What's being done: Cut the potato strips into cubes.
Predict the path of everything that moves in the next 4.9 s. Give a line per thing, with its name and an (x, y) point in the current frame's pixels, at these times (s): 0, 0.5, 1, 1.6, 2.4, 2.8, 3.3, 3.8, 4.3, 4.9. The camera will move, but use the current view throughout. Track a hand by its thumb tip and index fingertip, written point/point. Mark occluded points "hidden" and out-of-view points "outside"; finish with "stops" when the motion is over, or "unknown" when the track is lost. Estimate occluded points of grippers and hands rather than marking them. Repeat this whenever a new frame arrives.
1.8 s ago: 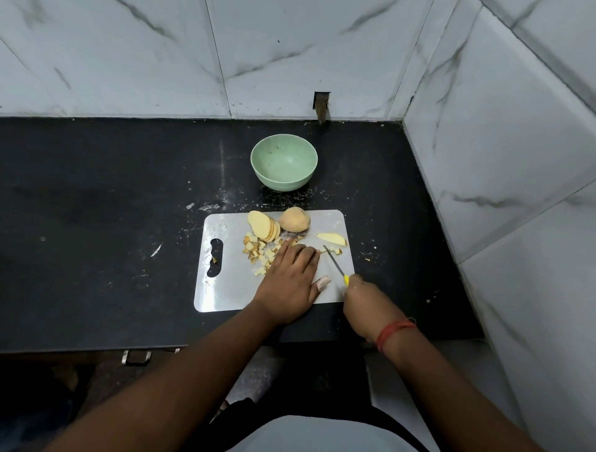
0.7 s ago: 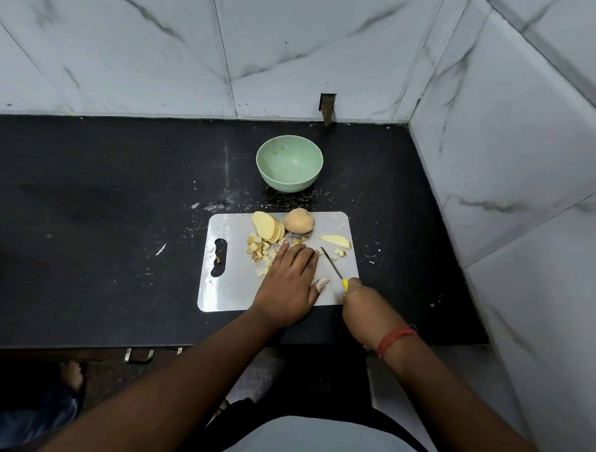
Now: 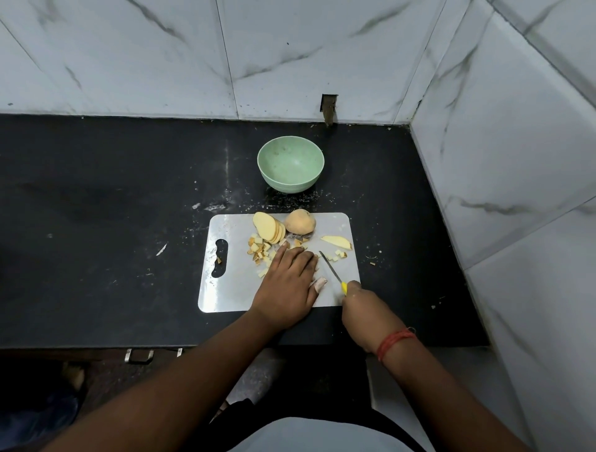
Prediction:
yellow-handled knife: (339, 279) (343, 290) (375, 267) (364, 263) (364, 268) (360, 272) (355, 269) (350, 269) (344, 269) (342, 270)
left hand: (319, 278)/(311, 256) (319, 277)/(311, 257) (352, 287)/(349, 257) (346, 279)/(336, 247) (336, 275)/(323, 249) (331, 272)/(321, 248) stops
right hand: (353, 301)/(350, 294) (351, 313)/(352, 310) (371, 280)/(373, 290) (366, 275)/(369, 279) (365, 282)/(368, 289) (369, 296)/(369, 295) (364, 289)/(364, 285) (360, 290)/(358, 285) (357, 290)/(355, 283) (353, 291)/(351, 287)

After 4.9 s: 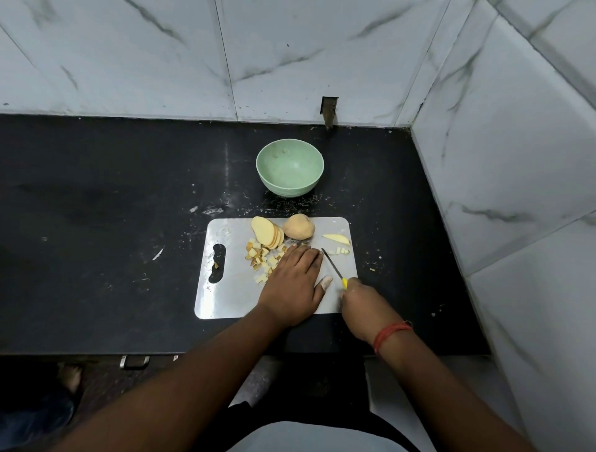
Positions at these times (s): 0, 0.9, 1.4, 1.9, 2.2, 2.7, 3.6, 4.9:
yellow-handled knife: (341, 276) (376, 272) (372, 268) (375, 273) (363, 276) (355, 266) (355, 265) (352, 281)
left hand: (326, 276)/(316, 253) (344, 277)/(332, 253) (352, 262)/(345, 234) (348, 271)/(339, 249) (337, 273)/(328, 248) (329, 274)/(321, 250) stops
right hand: (352, 298)/(350, 294) (371, 286)/(372, 297) (368, 284)/(368, 293) (370, 286)/(369, 296) (364, 290)/(366, 298) (365, 287)/(366, 278) (365, 286)/(365, 277) (360, 301)/(359, 296)

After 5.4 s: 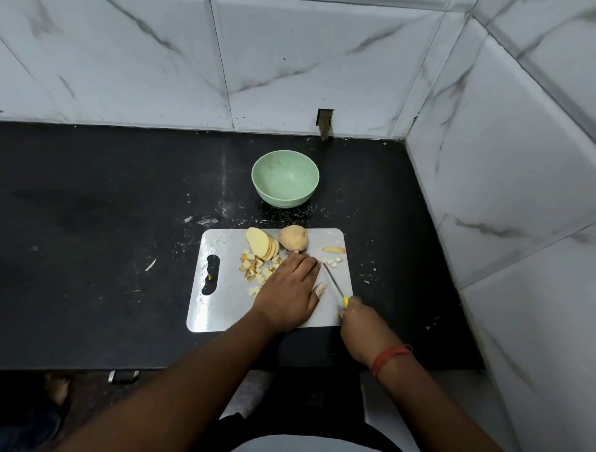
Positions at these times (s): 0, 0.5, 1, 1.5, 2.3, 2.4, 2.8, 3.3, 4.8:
yellow-handled knife: (342, 294) (366, 276) (369, 276) (364, 287) (355, 299) (355, 290) (353, 297) (347, 294) (383, 278)
potato strip with brown skin: (334, 250) (334, 250) (340, 249) (336, 265) (333, 264) (334, 263) (335, 264) (335, 264) hidden
left hand: (321, 284)/(315, 262) (348, 285)/(340, 259) (342, 275)/(330, 248) (332, 291)/(324, 264) (330, 290)/(323, 263) (330, 291)/(324, 263) (330, 290)/(324, 263) (330, 289)/(324, 262) (350, 292)/(336, 262)
right hand: (352, 318)/(350, 311) (362, 290)/(365, 295) (365, 289)/(368, 297) (362, 298)/(366, 304) (362, 323)/(362, 319) (359, 310)/(360, 309) (360, 324)/(359, 315) (349, 319)/(351, 311) (375, 291)/(377, 304)

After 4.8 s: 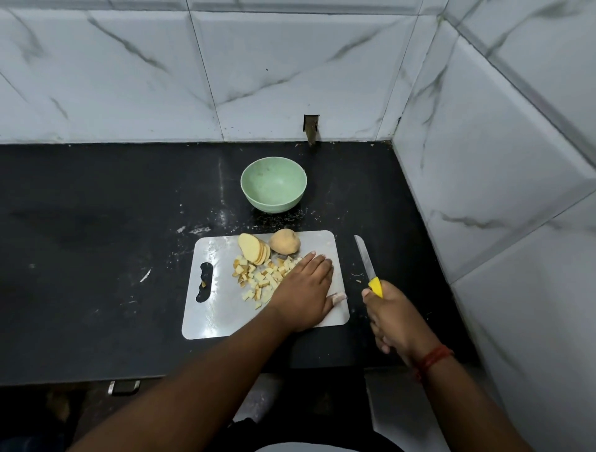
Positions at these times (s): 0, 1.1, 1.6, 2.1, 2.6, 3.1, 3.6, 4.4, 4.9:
yellow-handled knife: (372, 276) (343, 277) (332, 290) (328, 290) (325, 290) (325, 289) (329, 289) (372, 272) (353, 278)
stack of potato slices: (254, 249) (253, 247) (262, 243) (234, 229) (223, 243) (224, 247) (220, 254) stops
oval potato slice: (249, 246) hidden hidden hidden hidden hidden (215, 229) (329, 284) (327, 276)
left hand: (341, 292)/(328, 264) (257, 255)/(246, 232) (276, 250)/(264, 224) (249, 219)/(239, 216) (233, 240)/(223, 229) (231, 241)/(219, 231) (225, 216)/(218, 223) (325, 302)/(324, 274) (325, 312)/(326, 286)
right hand: (364, 289)/(366, 302) (338, 291)/(333, 299) (333, 302)/(334, 309) (328, 303)/(329, 312) (322, 305)/(324, 310) (321, 303)/(323, 310) (324, 304)/(326, 312) (360, 285)/(361, 293) (348, 290)/(350, 286)

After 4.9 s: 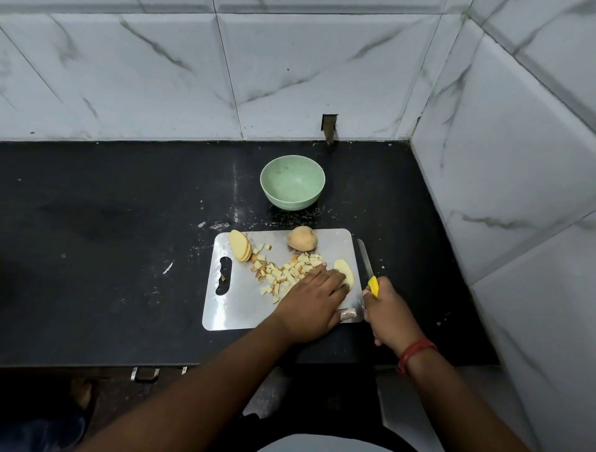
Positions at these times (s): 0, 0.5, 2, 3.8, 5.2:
yellow-handled knife: (371, 276) (365, 280) (355, 275) (358, 286) (349, 267)
right hand: (365, 287)/(367, 284) (363, 294)/(365, 285) (354, 299)/(356, 292) (359, 305)/(360, 299) (351, 288)/(353, 283)

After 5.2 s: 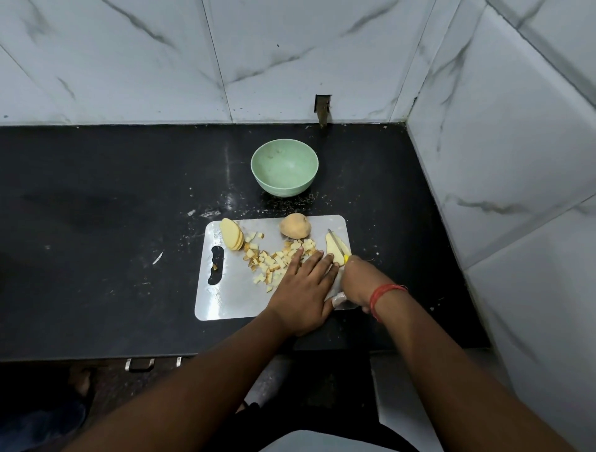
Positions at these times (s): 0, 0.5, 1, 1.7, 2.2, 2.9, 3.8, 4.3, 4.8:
yellow-handled knife: (344, 254) (351, 270) (362, 296) (342, 256) (346, 263) (362, 296) (347, 233) (337, 228) (365, 225)
oval potato slice: (336, 248) (336, 248) (336, 248) (336, 248) (336, 248) (336, 248) (336, 247) (332, 242) (330, 233)
left hand: (336, 295)/(332, 264) (338, 293)/(332, 265) (340, 291)/(332, 266) (335, 293)/(333, 266) (336, 290)/(332, 266) (338, 290)/(332, 266) (353, 297)/(339, 264) (350, 294)/(340, 260) (357, 283)/(342, 253)
right hand: (345, 276)/(347, 270) (355, 292)/(353, 288) (369, 319)/(367, 313) (347, 274)/(346, 275) (348, 287)/(344, 287) (369, 317)/(368, 313) (348, 250)/(353, 244) (340, 244)/(344, 232) (360, 242)/(358, 236)

